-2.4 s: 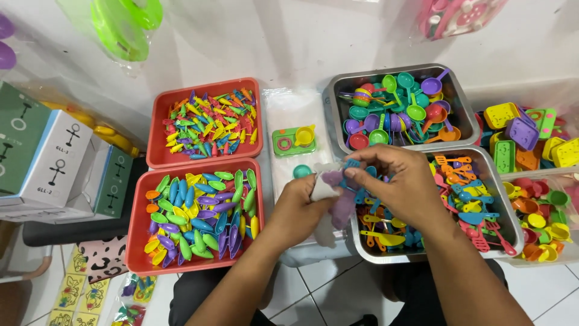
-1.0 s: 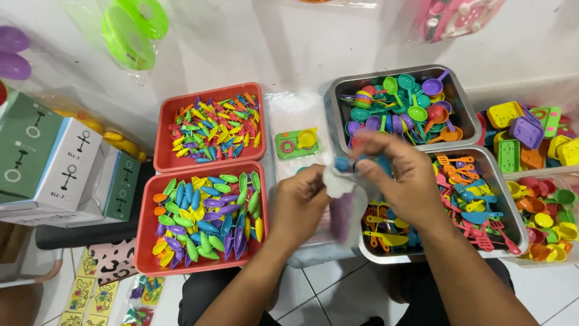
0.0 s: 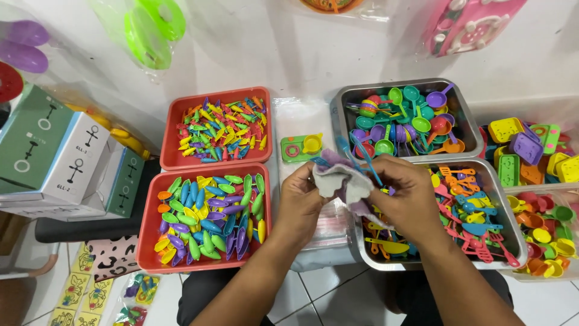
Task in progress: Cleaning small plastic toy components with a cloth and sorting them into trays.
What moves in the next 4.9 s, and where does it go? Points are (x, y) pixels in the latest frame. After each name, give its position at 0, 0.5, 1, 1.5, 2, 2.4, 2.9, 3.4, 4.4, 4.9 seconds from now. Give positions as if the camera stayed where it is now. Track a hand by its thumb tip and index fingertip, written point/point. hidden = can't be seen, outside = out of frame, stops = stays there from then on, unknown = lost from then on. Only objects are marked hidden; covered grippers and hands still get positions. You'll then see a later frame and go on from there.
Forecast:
purple and grey cloth: (344, 183) (351, 180) (348, 181) (344, 180) (339, 171) (334, 174) (347, 183) (339, 179) (340, 184) (327, 181)
blue toy utensil set: (357, 154) (384, 150) (382, 152) (365, 153) (352, 142) (343, 157) (375, 161) (363, 163) (345, 159) (360, 165)
left hand: (342, 183)/(333, 171) (344, 182)/(335, 166) (335, 179)/(329, 165) (331, 183)/(326, 166) (314, 169)/(315, 155) (341, 193)/(341, 165) (330, 168)/(339, 190) (316, 165)/(327, 176) (328, 184)/(312, 201) (311, 183)/(311, 181)
right hand: (358, 187)/(357, 177) (368, 190)/(368, 182) (373, 192)/(368, 170) (363, 186)/(375, 142) (374, 169)/(373, 159) (342, 178)/(348, 172) (383, 148)/(393, 149) (384, 154)/(389, 151) (363, 176)/(365, 165) (371, 173)/(375, 165)

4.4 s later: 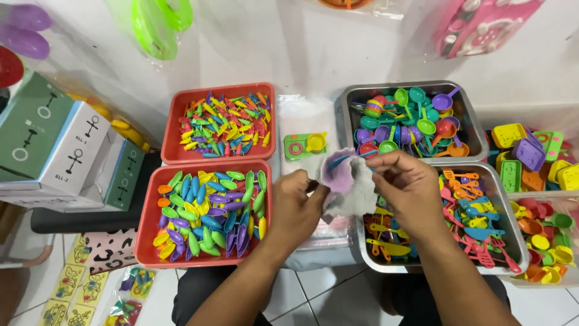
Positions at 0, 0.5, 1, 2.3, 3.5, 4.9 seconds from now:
purple and grey cloth: (344, 183) (331, 179) (239, 165) (326, 191) (350, 192) (364, 147)
blue toy utensil set: (348, 158) (364, 165) (316, 187) (285, 158) stops
left hand: (331, 183)/(315, 199) (314, 181)/(315, 179) (213, 154)/(234, 148) (317, 184)/(309, 182) (293, 192)/(292, 179) (323, 159)/(317, 150)
right hand: (366, 176)/(369, 164) (374, 174)/(379, 165) (329, 191)/(330, 176) (350, 181)/(344, 180) (356, 202)/(352, 189) (362, 160)/(366, 142)

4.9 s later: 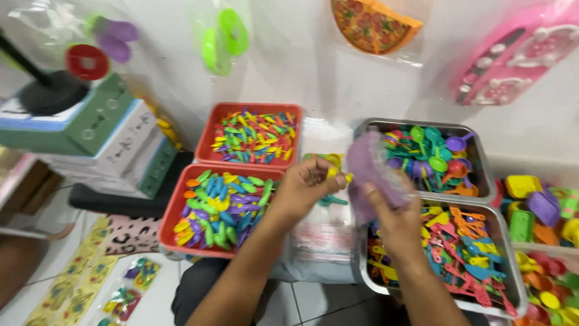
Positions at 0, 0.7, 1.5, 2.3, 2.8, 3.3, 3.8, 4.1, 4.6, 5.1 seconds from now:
purple and grey cloth: (375, 176) (354, 185) (352, 192) (381, 172) (356, 200) (363, 198) (375, 183) (389, 173) (392, 181) (374, 184)
yellow toy corn piece: (339, 175) hidden hidden (337, 175) (353, 191) (361, 193) (364, 187) (319, 190) stops
left hand: (336, 181)/(332, 172) (337, 203)/(337, 177) (341, 209)/(339, 194) (333, 189)/(328, 180) (339, 198)/(342, 191) (339, 202)/(345, 203) (335, 194)/(335, 187) (309, 191)/(309, 191) (290, 178)/(289, 164) (215, 197)/(216, 182)
right hand: (371, 187)/(377, 172) (362, 197)/(359, 187) (361, 197)/(361, 197) (397, 187)/(382, 182) (356, 208)/(363, 199) (353, 211)/(365, 194) (382, 193)/(373, 190) (418, 180)/(398, 174) (411, 175)/(395, 167) (413, 173)/(388, 166)

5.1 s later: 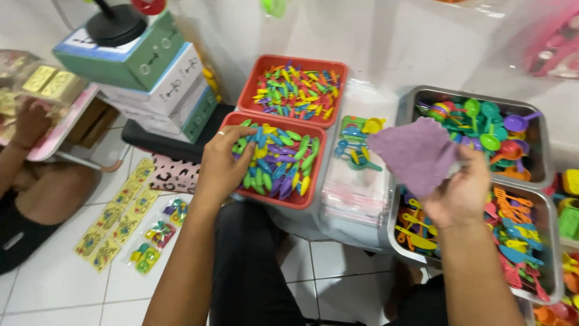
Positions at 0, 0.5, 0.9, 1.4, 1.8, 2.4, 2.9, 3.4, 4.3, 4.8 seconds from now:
purple and grey cloth: (417, 155) (417, 152) (421, 153) (406, 145) (382, 157) (384, 166) (385, 166) (391, 160) (405, 146) (408, 149)
purple toy eggplant piece: hidden hidden (283, 136) (392, 148) (370, 165) hidden hidden hidden (412, 145) (411, 151)
left hand: (254, 148)/(256, 133) (279, 167)/(282, 151) (287, 143)/(285, 135) (397, 155)/(390, 141) (371, 164)/(370, 153) (375, 166)/(375, 153) (380, 167)/(377, 146) (379, 164)/(375, 153) (384, 154)/(386, 145) unknown
right hand: (464, 146)/(437, 137) (448, 143)/(433, 129) (440, 148)/(432, 136) (440, 168)/(411, 148) (390, 172)/(387, 158) (395, 168)/(386, 170) (401, 161)/(387, 164) (395, 156)/(388, 154) (418, 155)/(410, 145) (421, 155)/(418, 142)

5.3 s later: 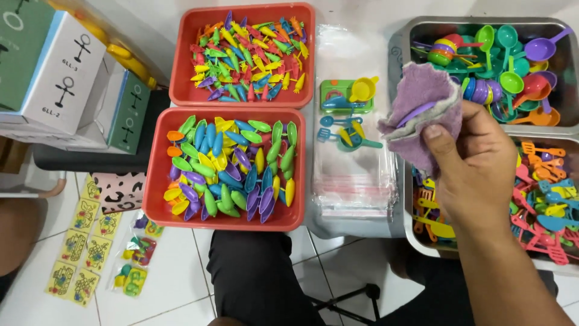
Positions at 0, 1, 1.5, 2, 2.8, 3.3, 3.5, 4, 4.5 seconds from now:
purple and grey cloth: (422, 116) (431, 146) (422, 130) (489, 107) (460, 115) (386, 23) stops
purple toy eggplant piece: (415, 114) (413, 163) (386, 127) (372, 159) (366, 160) (366, 160) (359, 155) (354, 136) (359, 137)
teal toy pan: (350, 141) (350, 141) (350, 141) (350, 141) (350, 141) (350, 141) (350, 141) (338, 125) hidden
left hand: outside/(424, 320) (417, 151)/(414, 127) (385, 140)/(387, 112) (356, 141)/(365, 132) (372, 185)/(360, 151) (353, 205)/(349, 191) (356, 208)/(351, 192) (346, 192)/(351, 182) (319, 173)/(340, 148)
right hand: (431, 132)/(436, 110) (444, 140)/(419, 150) (434, 131)/(430, 104) (539, 102)/(492, 91) (477, 93)/(476, 103) (403, 75)/(417, 40) (372, 170)/(361, 159) (364, 138)/(359, 130) (369, 154)/(364, 148)

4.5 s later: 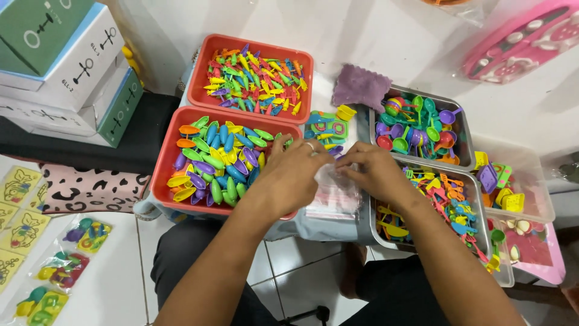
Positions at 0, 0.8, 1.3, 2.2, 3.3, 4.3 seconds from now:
green toy stove: (329, 126) (329, 126) (329, 126) (329, 126) (329, 126) (321, 108)
clear plastic bag: (335, 184) (332, 179) (334, 175) (338, 199) (347, 135) (296, 105)
left hand: (309, 180)/(327, 163) (326, 164)/(333, 165) (331, 156)/(342, 154) (303, 132)/(336, 113) (325, 141)/(329, 140) (298, 125)/(305, 123)
right hand: (342, 175)/(337, 170) (333, 160)/(330, 150) (333, 152)/(331, 146) (339, 177)/(340, 168) (384, 149)/(401, 121) (311, 118)/(319, 100)

